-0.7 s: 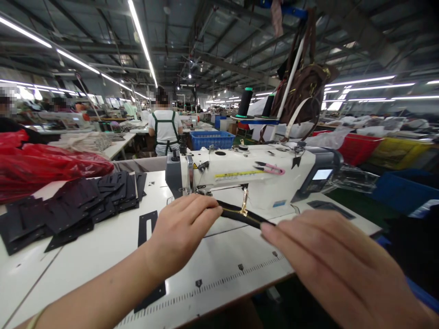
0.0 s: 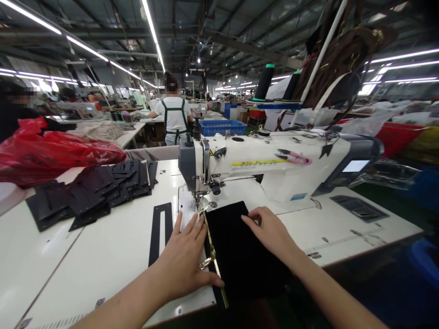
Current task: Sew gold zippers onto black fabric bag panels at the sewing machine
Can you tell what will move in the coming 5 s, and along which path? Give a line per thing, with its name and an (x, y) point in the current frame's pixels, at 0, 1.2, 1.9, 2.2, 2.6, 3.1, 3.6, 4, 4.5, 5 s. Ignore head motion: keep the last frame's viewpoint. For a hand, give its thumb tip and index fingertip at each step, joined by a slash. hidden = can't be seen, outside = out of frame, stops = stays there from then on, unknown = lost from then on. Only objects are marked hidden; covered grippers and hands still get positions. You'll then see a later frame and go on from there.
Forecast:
black fabric panel with gold zipper: (239, 253) (236, 250) (237, 252) (242, 248) (236, 245) (234, 249) (231, 245) (231, 235) (235, 236) (236, 238)
black slotted zipper frame strip: (161, 234) (161, 234) (161, 234) (162, 258) (162, 254) (176, 253) (204, 246) (206, 229) (212, 226) (214, 231)
left hand: (227, 287)/(212, 223) (224, 285)/(210, 220) outside/(213, 308) outside/(170, 263) (158, 285)/(173, 240) (162, 225)/(173, 217) (192, 231)/(203, 225) (191, 233)/(201, 220) unknown
right hand: (245, 215)/(250, 218) (249, 222)/(245, 213) (217, 231)/(208, 217) (205, 277)/(206, 230) (206, 238)/(200, 217) (216, 239)/(205, 223) (214, 240)/(201, 219) (208, 240)/(198, 217) (210, 237)/(203, 214) (211, 237)/(205, 213)

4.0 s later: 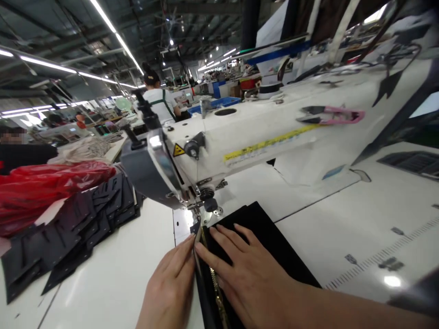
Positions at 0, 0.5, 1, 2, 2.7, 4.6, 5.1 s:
black fabric panel with gold zipper: (250, 265) (256, 262) (258, 266) (247, 249) (243, 241) (253, 256) (247, 240)
black slotted zipper frame strip: (206, 279) (195, 277) (200, 282) (222, 261) (221, 258) (220, 257) (217, 251)
right hand: (217, 281)/(196, 246) (218, 277)/(202, 240) (220, 275)/(204, 238) (223, 254)/(198, 234) (225, 247)/(201, 230) unknown

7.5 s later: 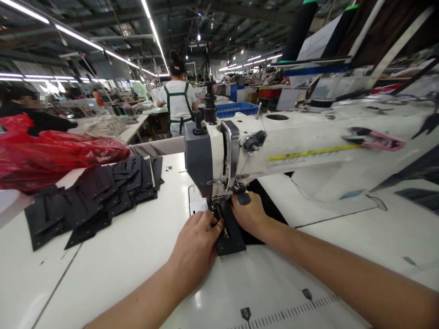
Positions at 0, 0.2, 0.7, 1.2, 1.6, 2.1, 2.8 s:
black fabric panel with gold zipper: (255, 218) (252, 214) (253, 214) (249, 205) (250, 199) (247, 198) (246, 198)
black slotted zipper frame strip: (225, 224) (223, 224) (224, 221) (221, 212) (219, 209) stops
left hand: (214, 235)/(227, 225) (207, 244)/(221, 226) (223, 248)/(229, 240) (219, 229)/(224, 225) (212, 222)/(219, 219) (213, 220)/(221, 220) (210, 216)/(216, 219)
right hand: (229, 199)/(229, 204) (236, 233)/(225, 228) (240, 259)/(223, 250) (233, 240)/(225, 242) (230, 228)/(219, 225) (233, 223)/(219, 218) (232, 221)/(220, 218)

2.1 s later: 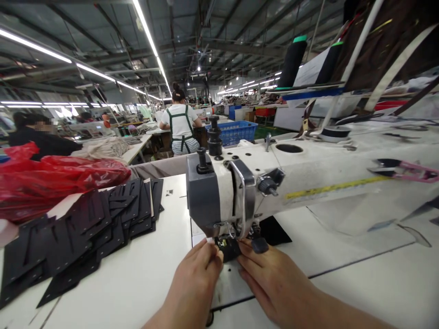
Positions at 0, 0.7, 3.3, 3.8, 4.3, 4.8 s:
black fabric panel with gold zipper: (259, 233) (258, 232) (287, 279) (285, 281) stops
black slotted zipper frame strip: (228, 245) (226, 245) (259, 243) (257, 241) (255, 238) (265, 233)
left hand: (221, 262)/(230, 261) (217, 256)/(224, 259) outside unknown

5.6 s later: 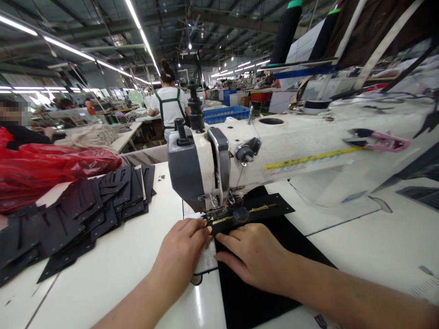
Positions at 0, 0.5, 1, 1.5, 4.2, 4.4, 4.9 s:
black fabric panel with gold zipper: (261, 249) (260, 249) (260, 244) (259, 243) (266, 277) (260, 273) (260, 273)
black slotted zipper frame strip: (248, 212) (250, 211) (251, 208) (250, 206) (222, 278) (223, 277) (225, 277)
left hand: (207, 235)/(213, 233) (209, 238)/(215, 232) (207, 234)/(212, 234) (206, 230)/(210, 231) (208, 285)/(223, 281) (204, 290)/(226, 281) (207, 256)/(215, 256)
right hand: (219, 252)/(219, 245) (222, 237)/(211, 225) (220, 234)/(212, 230) (220, 232)/(212, 227) (250, 224)/(238, 213) (264, 203)/(248, 201) (256, 195)/(247, 199)

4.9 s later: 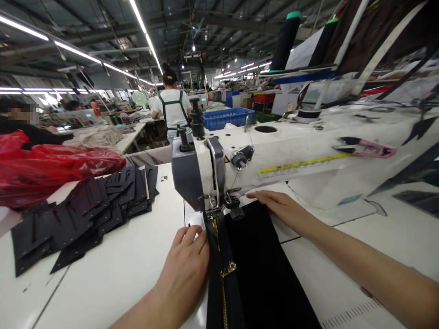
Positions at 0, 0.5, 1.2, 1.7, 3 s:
black fabric panel with gold zipper: (255, 270) (256, 272) (255, 268) (260, 278) (261, 267)
black slotted zipper frame strip: (222, 272) (223, 274) (226, 271) (228, 280) (226, 272)
left hand: (206, 253)/(213, 253) (207, 254)/(215, 253) (205, 252)/(214, 230) (208, 250)/(224, 242) (212, 268)/(222, 257)
right hand: (254, 197)/(245, 200) (260, 194)/(257, 209) (230, 238)/(218, 226) (231, 241)/(216, 229) outside/(231, 310)

